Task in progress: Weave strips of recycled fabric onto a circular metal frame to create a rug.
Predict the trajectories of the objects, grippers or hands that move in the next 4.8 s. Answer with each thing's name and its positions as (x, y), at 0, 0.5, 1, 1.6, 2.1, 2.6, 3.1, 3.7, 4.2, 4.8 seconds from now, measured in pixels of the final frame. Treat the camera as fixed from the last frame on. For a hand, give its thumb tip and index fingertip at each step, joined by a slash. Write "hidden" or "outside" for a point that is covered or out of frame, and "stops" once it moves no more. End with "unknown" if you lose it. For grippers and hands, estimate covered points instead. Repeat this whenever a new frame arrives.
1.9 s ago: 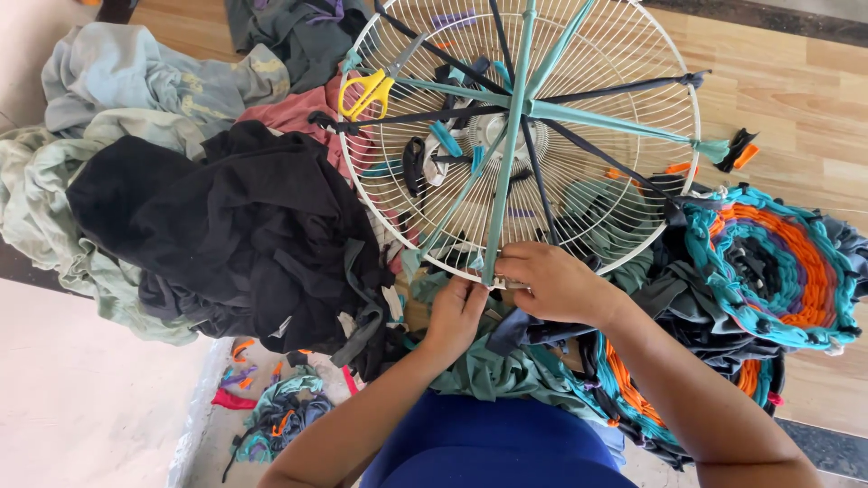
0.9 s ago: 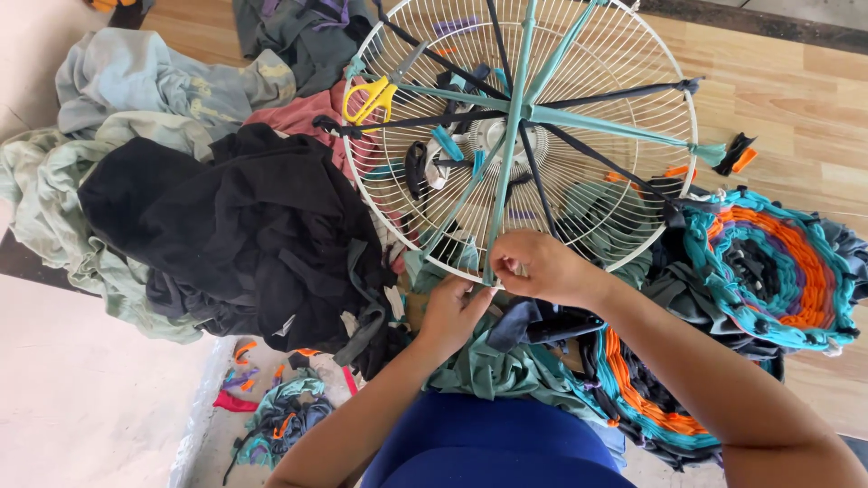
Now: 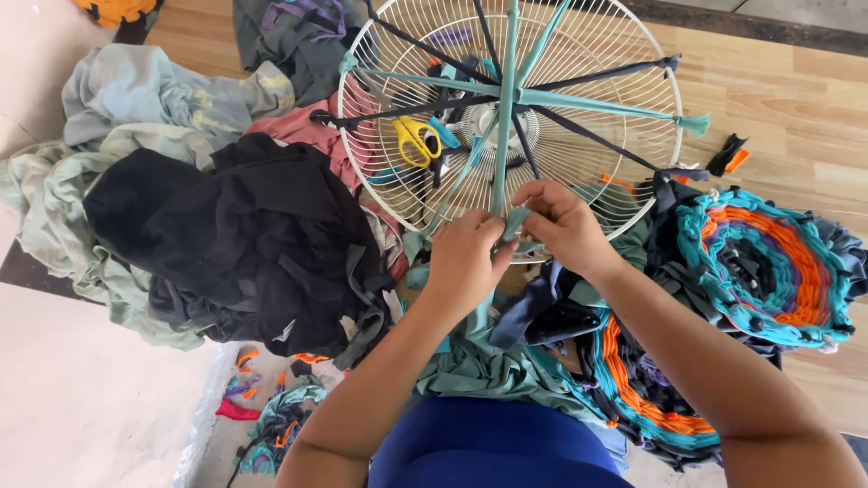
white circular wire frame: (510, 115) (510, 118) (512, 122) (520, 118) (509, 128) (512, 127) (506, 126) (506, 128) (514, 128) (523, 131)
light teal fabric strip: (510, 225) (552, 158) (521, 199) (545, 186) (499, 218) (515, 191) (459, 220) (455, 225) (526, 188) (527, 200)
left hand: (512, 248)/(501, 229) (476, 247)/(455, 253) (473, 255)/(459, 253) (476, 200)/(475, 194) (453, 262)/(449, 257) (457, 250)/(436, 243) (443, 261)/(438, 247) (439, 267)/(432, 251) (435, 263)/(432, 257) (439, 263)/(440, 251)
right hand: (526, 218)/(520, 200) (628, 95)/(615, 76) (480, 257)/(478, 240) (500, 201)/(496, 205) (547, 157)/(540, 166) (469, 248)/(470, 235) (476, 214)/(477, 206) (460, 231)/(456, 218) (424, 230)/(422, 223) (430, 232)/(426, 225)

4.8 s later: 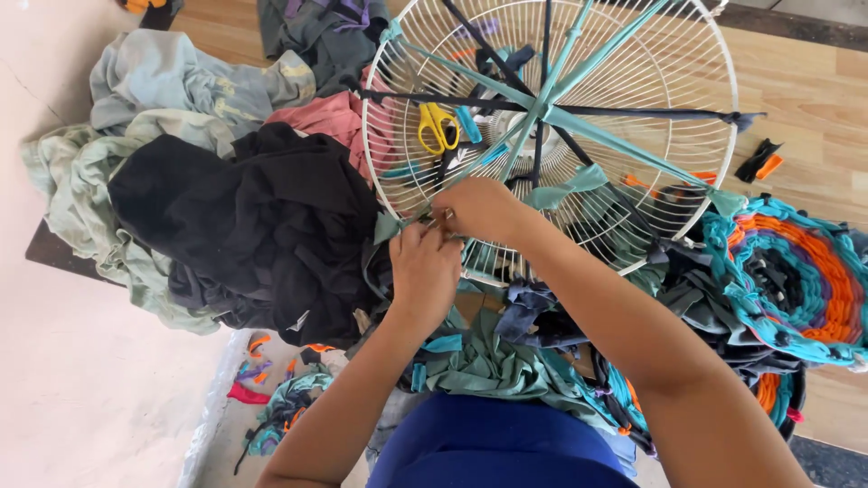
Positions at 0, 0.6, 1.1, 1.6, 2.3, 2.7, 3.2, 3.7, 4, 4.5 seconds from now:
light teal fabric strip: (549, 197) (547, 208) (550, 204) (553, 213) (551, 212) (505, 142) (434, 228) (433, 220) (430, 224) (439, 224)
left hand: (456, 258)/(458, 246) (486, 274)/(480, 270) (497, 271)/(491, 268) (496, 272)/(487, 272) (514, 258)/(497, 247) (481, 157)/(483, 169) (501, 301)/(520, 265) (509, 277)/(524, 230) (539, 222)/(513, 238) (533, 259)/(505, 261)
right hand: (448, 226)/(444, 219) (498, 288)/(504, 267) (500, 283)/(510, 272) (502, 291)/(513, 274) (509, 289)/(515, 277) (511, 288)/(516, 279) (512, 289)/(516, 277) (514, 311)/(515, 301) (506, 320)/(508, 311) (521, 315)/(525, 305)

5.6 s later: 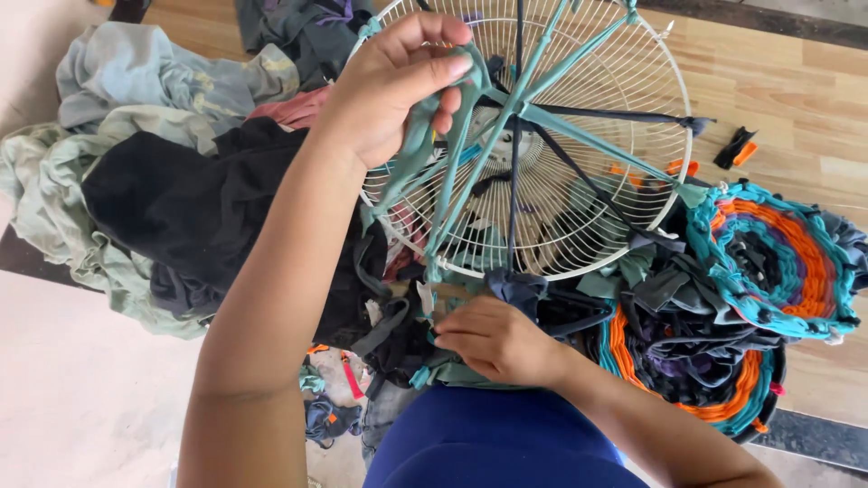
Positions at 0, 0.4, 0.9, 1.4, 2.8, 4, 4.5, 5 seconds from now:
yellow-handled scissors: (415, 143) (415, 143) (415, 143) (384, 109) (612, 158) (538, 252) stops
light teal fabric strip: (454, 115) (456, 128) (443, 169) (454, 190) (474, 215) (410, 191) stops
left hand: (458, 59)/(463, 40) (473, 105)/(477, 67) (431, 127)/(440, 108) (419, 147)/(430, 143) (464, 221)/(484, 196) (474, 254)/(474, 247) (481, 254)/(478, 247) (489, 248)/(486, 241)
right hand: (459, 348)/(439, 329) (525, 294)/(508, 268) (619, 260)/(618, 224) (556, 257)/(550, 242) (584, 190)/(584, 156) (566, 261)/(527, 233) (561, 267)/(519, 243) (556, 277)/(524, 247)

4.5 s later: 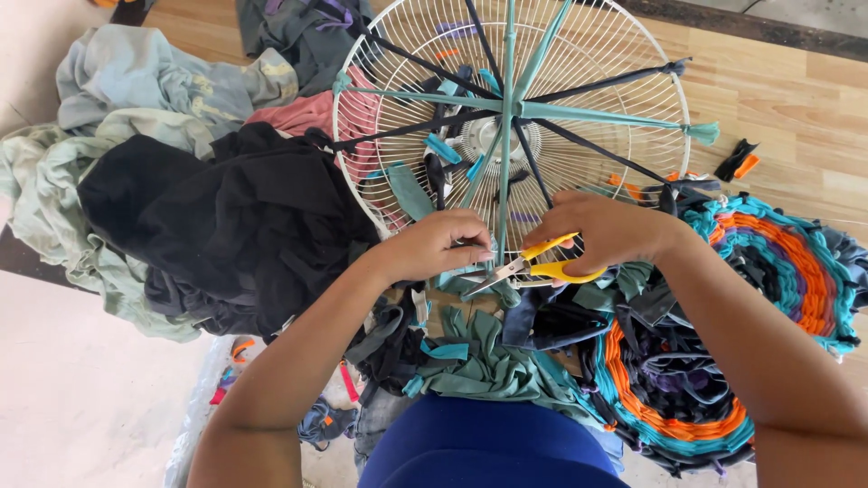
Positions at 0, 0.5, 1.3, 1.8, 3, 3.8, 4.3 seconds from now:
yellow-handled scissors: (538, 263) (539, 265) (559, 187) stops
light teal fabric strip: (414, 197) (414, 197) (484, 128) (504, 115) (525, 137) (494, 166) (508, 156)
left hand: (486, 260)/(483, 253) (494, 255)/(491, 247) (449, 54)/(468, 39) (304, 171)/(313, 172) (379, 238)/(381, 231) (417, 247)/(413, 239) (397, 225)/(399, 221)
right hand: (566, 274)/(524, 250) (560, 284)/(529, 254) (447, 236)/(449, 160) (676, 57)/(664, 71) (678, 53)/(674, 52) (426, 249)/(412, 229) (419, 220)/(412, 213)

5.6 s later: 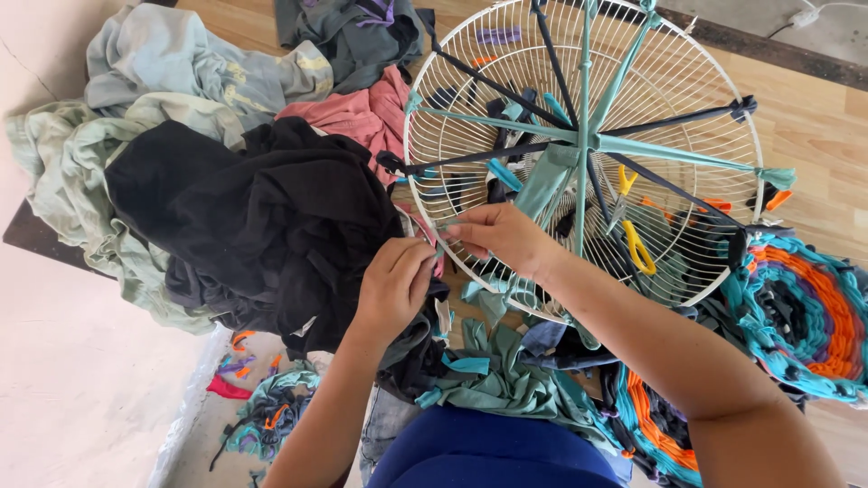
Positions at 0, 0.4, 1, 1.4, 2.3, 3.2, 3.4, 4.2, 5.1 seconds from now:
light teal fabric strip: (538, 187) (530, 189) (530, 189) (528, 191) (529, 208) (531, 211) stops
left hand: (431, 259)/(429, 249) (443, 246)/(442, 237) (437, 253)/(441, 236) (440, 253)/(438, 242) (440, 262)/(437, 254) (452, 267)/(445, 251) (452, 253)/(446, 250) (442, 257)/(447, 242) (463, 267)/(449, 253)
right hand: (451, 233)/(445, 240) (448, 262)/(446, 253) (457, 254)/(461, 248) (457, 252)/(458, 245) (460, 252)/(454, 249) (456, 250)/(444, 254) (456, 244)/(454, 256) (462, 254)/(460, 238) (460, 260)/(455, 252)

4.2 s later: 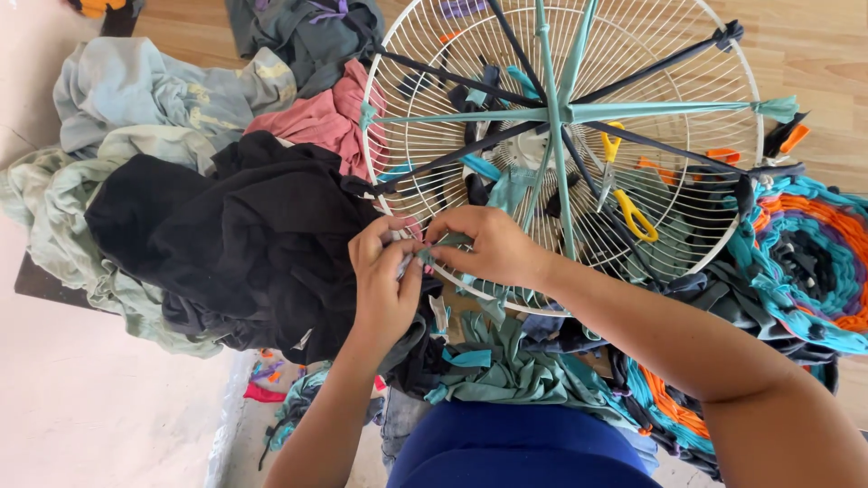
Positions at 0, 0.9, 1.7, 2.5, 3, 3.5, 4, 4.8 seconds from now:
light teal fabric strip: (507, 194) (507, 198) (509, 211) (511, 219) (505, 217) (510, 215) (512, 211) (506, 215)
left hand: (417, 261)/(418, 247) (438, 270)/(419, 259) (419, 285)/(418, 272) (434, 280)/(430, 244) (434, 270)/(427, 259) (435, 268)/(438, 251) (429, 271)/(429, 257) (436, 275)/(424, 262)
right hand: (436, 257)/(433, 240) (436, 262)/(431, 254) (443, 261)/(439, 267) (445, 279)/(444, 269) (446, 266)/(456, 264) (449, 270)/(449, 269) (447, 270)/(444, 254) (447, 267)/(438, 264)

